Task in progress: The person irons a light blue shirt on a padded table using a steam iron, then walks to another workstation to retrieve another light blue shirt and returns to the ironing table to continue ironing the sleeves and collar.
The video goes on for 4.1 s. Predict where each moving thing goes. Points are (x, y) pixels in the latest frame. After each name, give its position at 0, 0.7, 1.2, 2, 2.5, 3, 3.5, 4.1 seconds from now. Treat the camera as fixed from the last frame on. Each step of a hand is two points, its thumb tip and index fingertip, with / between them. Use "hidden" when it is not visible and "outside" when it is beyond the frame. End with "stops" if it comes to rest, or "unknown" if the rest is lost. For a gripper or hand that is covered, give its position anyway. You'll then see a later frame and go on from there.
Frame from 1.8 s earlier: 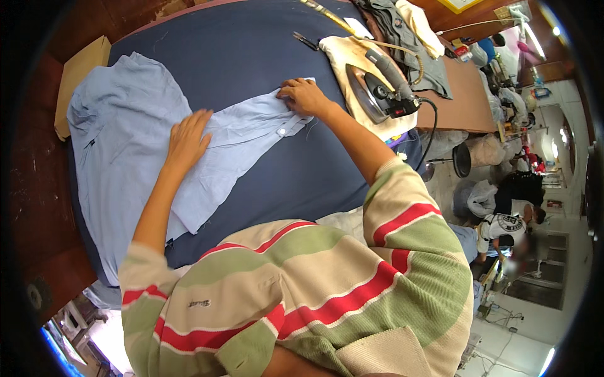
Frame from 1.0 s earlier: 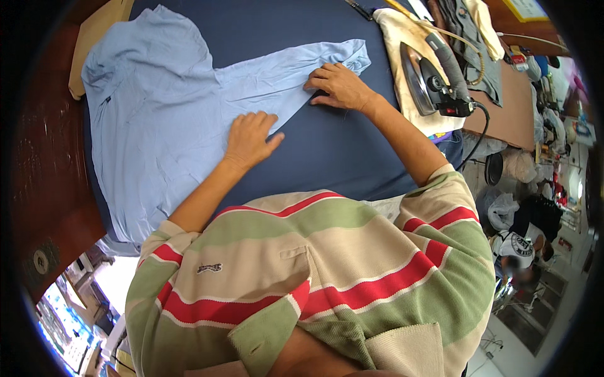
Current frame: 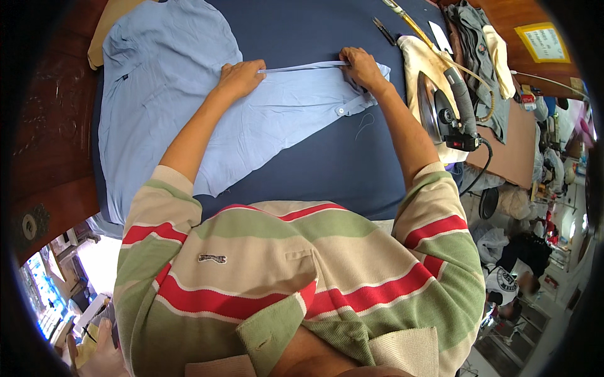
light blue shirt: (187, 108) (194, 110) (195, 121) (193, 115) (199, 97) (187, 92) (193, 115) (193, 119)
steam iron: (445, 113) (445, 113) (445, 113) (442, 109) (428, 111) (317, 112) (313, 100) (289, 90)
left hand: (262, 78)/(260, 73) (284, 86)/(281, 63) (261, 171)/(255, 158) (259, 145)/(255, 135) (299, 61)/(296, 52) (295, 59)/(289, 55) (253, 66)/(247, 66) (244, 65)/(240, 60)
right hand: (342, 65)/(341, 57) (326, 88)/(325, 67) (286, 89)/(285, 68) (445, 81)/(464, 73) (427, 96)/(440, 81) (307, 85)/(324, 72) (295, 61)/(321, 65) (263, 56)/(290, 55)

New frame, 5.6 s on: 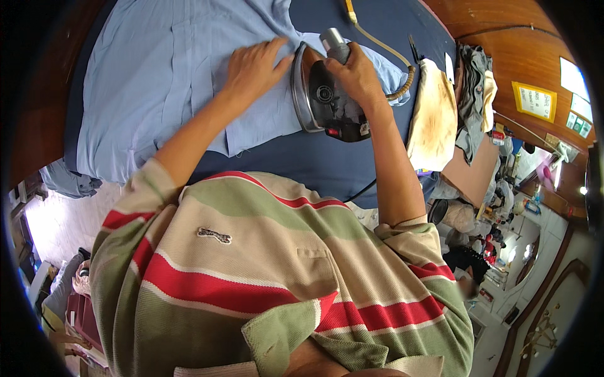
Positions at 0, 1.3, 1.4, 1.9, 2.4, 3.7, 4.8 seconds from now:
light blue shirt: (203, 75) (206, 61) (206, 61) (203, 65) (210, 54) (209, 51) (201, 62)
steam iron: (327, 94) (337, 89) (335, 83) (333, 79) (341, 96) (348, 78) (305, 134)
left hand: (287, 61)/(284, 44) (289, 28)/(287, 20) (290, 27)/(287, 21) (293, 30)/(289, 26) (298, 37)/(292, 29) (295, 38)/(287, 34) (295, 30)/(291, 23)
right hand: (327, 60)/(342, 56) (331, 55)/(346, 61) (331, 45)/(346, 56) (328, 44)/(344, 52) (350, 72)/(359, 72) (354, 58)/(363, 54) (307, 131)/(316, 108)

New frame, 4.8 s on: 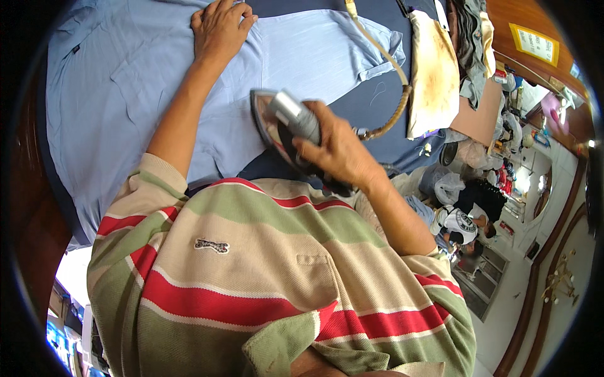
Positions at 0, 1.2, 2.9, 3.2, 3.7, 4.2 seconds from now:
light blue shirt: (160, 90) (176, 127) hidden (190, 116) (239, 177) (219, 121)
steam iron: (297, 139) (430, 98) (444, 95) stops
left hand: (252, 15)/(245, 8) (215, 199)/(212, 193) unknown
right hand: (298, 139)/(303, 106) (441, 73)/(444, 66) unknown

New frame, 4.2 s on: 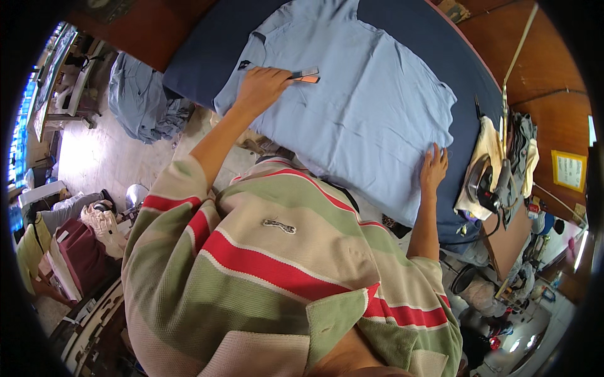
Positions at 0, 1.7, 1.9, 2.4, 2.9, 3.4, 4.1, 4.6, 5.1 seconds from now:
light blue shirt: (344, 108) (363, 113) (353, 104) (349, 104) (360, 111) (372, 112) (380, 111) (384, 110) (384, 109)
left hand: (278, 81)/(280, 70) (349, 11)/(348, 2) (295, 4)/(286, 1) (298, 1)/outside (365, 28)/(361, 25) (358, 40)/(363, 25) (324, 55)/(325, 37) (325, 51)/(324, 36) unknown
right hand: (428, 154)/(435, 146) (459, 91)/(465, 90) (442, 95)/(448, 87) (440, 100)/(449, 92) (452, 95)/(456, 95) (438, 99)/(449, 93) (452, 138)/(454, 138) (438, 132)/(445, 128) (440, 132)/(441, 135)

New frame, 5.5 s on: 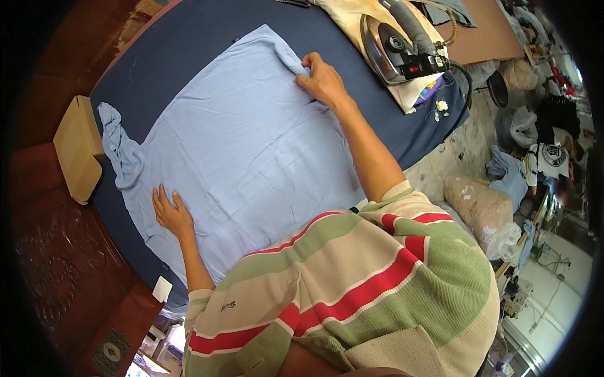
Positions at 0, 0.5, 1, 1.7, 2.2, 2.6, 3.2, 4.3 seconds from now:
light blue shirt: (245, 153) (252, 153) (262, 147) (277, 140) (271, 141) (237, 172) (237, 158) (236, 162)
right hand: (299, 82)/(307, 65) (316, 96)/(310, 66) (321, 96)/(321, 67) (328, 116)/(316, 104) (346, 123)/(340, 112) (299, 80)/(295, 70) (262, 32)/(258, 26) (257, 58)/(253, 33)

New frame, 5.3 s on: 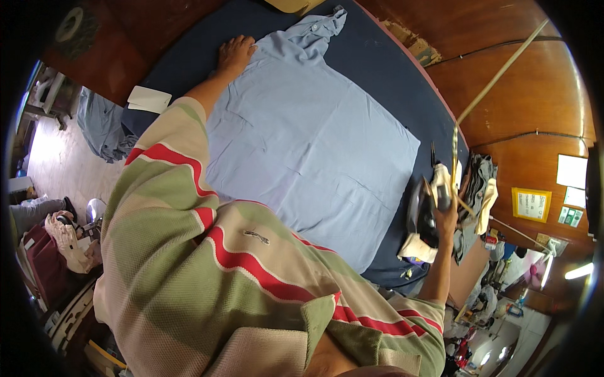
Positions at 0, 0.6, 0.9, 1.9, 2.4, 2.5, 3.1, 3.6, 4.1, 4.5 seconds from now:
light blue shirt: (307, 151) (289, 148) (260, 135) (260, 135) (274, 152) (272, 154) (275, 152) (285, 162) (282, 153) (280, 151)
steam iron: (428, 209) (307, 91) (269, 64) (250, 76) (235, 80) (235, 87) (251, 78) (270, 107) (268, 81) (261, 70)
left hand: (255, 46)/(251, 43) (256, 46)/(255, 41) (232, 34)/(235, 36) (276, 223)/(294, 203) (175, 136)/(167, 138) (169, 138)/(164, 139) (170, 137)/(165, 134) (223, 109)/(217, 107) (227, 109)/(222, 107) (227, 109)/(223, 110)
right hand: (438, 203)/(450, 193) (309, 76)/(322, 63) (259, 40)/(279, 41) (238, 52)/(260, 45) (213, 63)/(232, 51) (214, 73)/(231, 57) (237, 54)/(259, 43) (256, 87)/(277, 76) (254, 52)/(276, 47) (245, 45)/(264, 37)

